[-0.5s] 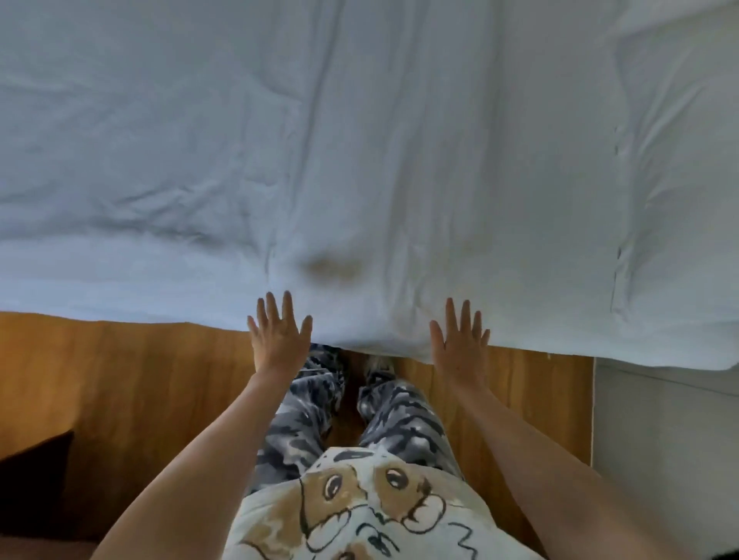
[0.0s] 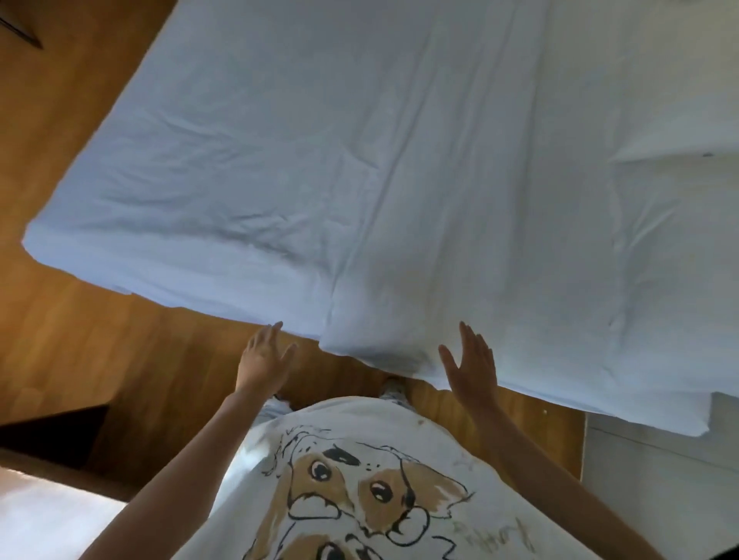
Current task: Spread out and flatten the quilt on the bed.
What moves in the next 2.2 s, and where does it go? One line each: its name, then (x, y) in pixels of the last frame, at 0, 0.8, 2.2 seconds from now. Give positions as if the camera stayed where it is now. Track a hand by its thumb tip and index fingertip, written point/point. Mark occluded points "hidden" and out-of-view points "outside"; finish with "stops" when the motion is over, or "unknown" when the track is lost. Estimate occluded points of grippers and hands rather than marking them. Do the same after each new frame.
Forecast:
white quilt: (312, 162) (312, 162) (281, 238)
left hand: (296, 342)/(279, 322) (157, 297)/(166, 292) (191, 268)/(188, 264)
right hand: (444, 343)/(461, 325) (255, 320)/(277, 315) (246, 280)/(249, 277)

